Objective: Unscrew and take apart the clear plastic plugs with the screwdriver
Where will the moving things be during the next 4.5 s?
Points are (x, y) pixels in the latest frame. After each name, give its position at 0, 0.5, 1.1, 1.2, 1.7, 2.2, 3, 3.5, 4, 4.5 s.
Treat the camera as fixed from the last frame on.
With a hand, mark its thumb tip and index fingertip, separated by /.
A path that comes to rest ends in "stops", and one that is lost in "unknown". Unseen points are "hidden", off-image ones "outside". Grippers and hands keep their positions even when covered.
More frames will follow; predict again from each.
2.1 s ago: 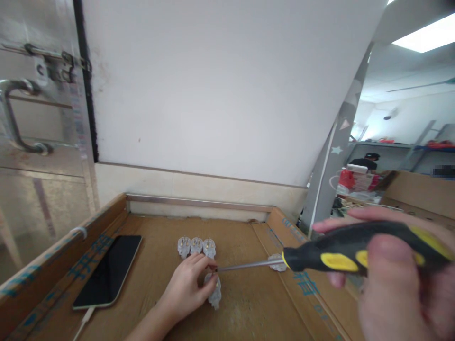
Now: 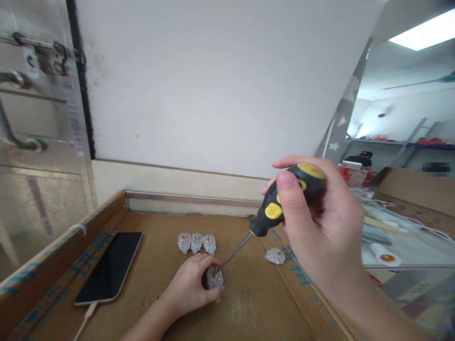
black and yellow screwdriver: (259, 224) (242, 228) (242, 231) (244, 232) (247, 234) (251, 243) (253, 237) (253, 234) (252, 228) (254, 224)
right hand: (276, 177)/(274, 171) (244, 186)/(248, 177) (243, 193)/(248, 180) (244, 191)/(248, 178) (252, 195)/(255, 185) (255, 211)/(260, 200) (260, 199)/(264, 192) (259, 193)/(264, 187) (256, 185)/(260, 181) (259, 179)/(261, 179)

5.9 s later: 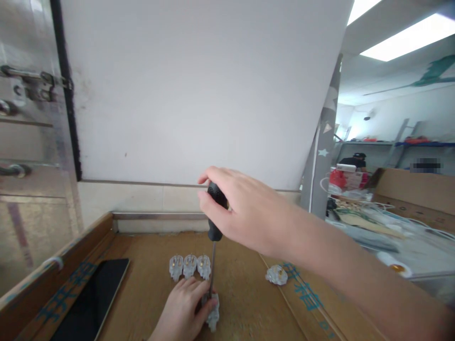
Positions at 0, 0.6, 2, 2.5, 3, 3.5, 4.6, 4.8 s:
black and yellow screwdriver: (215, 233) (227, 225) (221, 231) (223, 226) (225, 229) (222, 234) (231, 230) (226, 232)
left hand: (212, 299)/(214, 298) (206, 296)/(211, 294) (212, 296)/(215, 293) (210, 296)/(214, 290) (211, 294)/(214, 295) (211, 295)/(214, 296) (211, 294)/(217, 282) (210, 297)/(216, 283)
right hand: (197, 189)/(202, 187) (213, 178)/(219, 181) (211, 191)/(201, 180) (205, 184)/(210, 181) (213, 182)/(221, 182) (214, 189)/(215, 186) (219, 193)/(226, 190) (218, 194)/(213, 185)

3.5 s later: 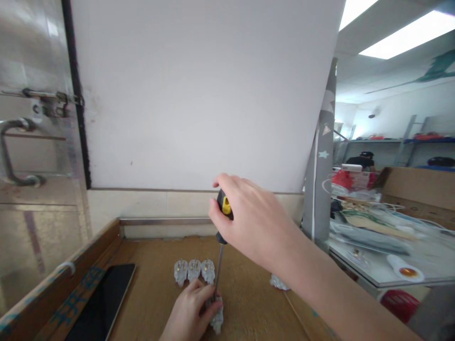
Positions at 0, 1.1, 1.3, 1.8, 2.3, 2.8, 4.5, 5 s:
black and yellow screwdriver: (222, 238) (230, 234) (226, 236) (224, 233) (225, 238) (243, 225) hidden (270, 243)
clear plastic plug: (217, 313) (217, 313) (218, 313) (216, 311) (215, 307) (215, 311) (216, 269) (216, 269)
clear plastic plug: (279, 281) (279, 281) (279, 281) (279, 281) (279, 281) (279, 281) (279, 281) (246, 274)
left hand: (215, 301)/(218, 302) (215, 300)/(221, 288) (215, 303)/(220, 289) (213, 304)/(219, 289) (215, 312)/(220, 289) (219, 316)/(224, 303) (201, 263)/(204, 263) (215, 280)/(223, 269)
right hand: (213, 196)/(215, 193) (218, 199)/(225, 196) (217, 200)/(213, 192) (210, 192)/(215, 190) (220, 192)/(221, 190) (239, 194)/(237, 188) unknown

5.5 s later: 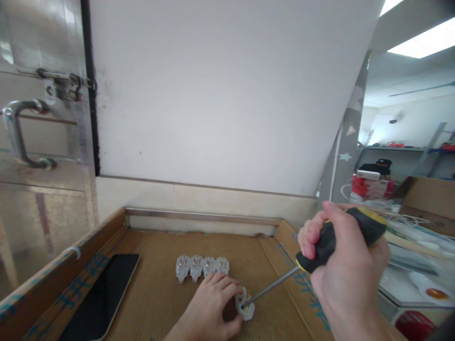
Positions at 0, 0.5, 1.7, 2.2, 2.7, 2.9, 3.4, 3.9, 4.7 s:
black and yellow screwdriver: (306, 262) (309, 269) (293, 269) (258, 232) (259, 246) (257, 240) (259, 236) (256, 237) (246, 237)
clear plastic plug: (245, 304) (247, 310) (233, 310) (234, 312) (233, 309) (232, 309) (234, 313) (234, 311) (230, 308)
left hand: (240, 323)/(248, 297) (242, 328)/(243, 309) (236, 332)/(232, 299) (235, 331)/(232, 298) (234, 331)/(235, 298) (233, 329)/(238, 293) (235, 308)/(239, 298) (231, 303)/(230, 296) (230, 300)/(234, 290)
right hand: (327, 201)/(335, 219) (324, 213)/(331, 231) (318, 211)/(323, 229) (254, 185)/(266, 190) (256, 209)/(254, 213) (254, 189)/(245, 193) (258, 182)/(251, 185) (253, 189)/(244, 182) (242, 193)/(243, 197)

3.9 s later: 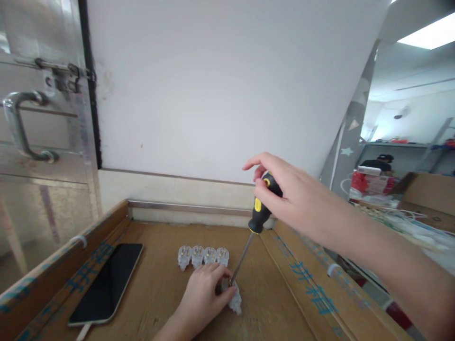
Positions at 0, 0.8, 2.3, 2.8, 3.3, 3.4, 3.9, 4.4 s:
black and yellow screwdriver: (256, 225) (246, 226) (248, 221) (248, 226) (248, 222) (249, 224) (253, 224) (248, 222)
right hand: (255, 180)/(245, 174) (243, 184)/(244, 187) (246, 179)/(240, 182) (246, 183)/(240, 187) (243, 182)/(241, 185) (245, 183)/(244, 184) (247, 192)/(250, 182) (249, 188)/(248, 181)

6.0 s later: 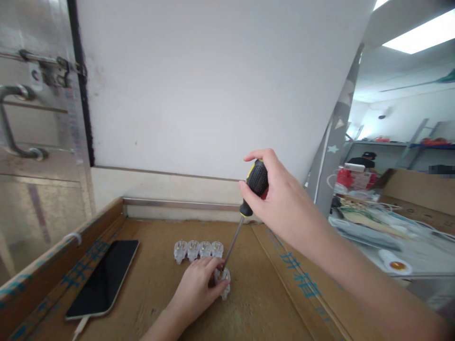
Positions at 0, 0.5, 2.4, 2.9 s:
black and yellow screwdriver: (246, 209) (264, 199) (274, 284) (274, 284)
left hand: (223, 281)/(225, 270) (218, 267)/(223, 263) (215, 263)/(222, 261) (214, 262)/(222, 258)
right hand: (247, 183)/(246, 163) (269, 169)/(272, 143) unknown

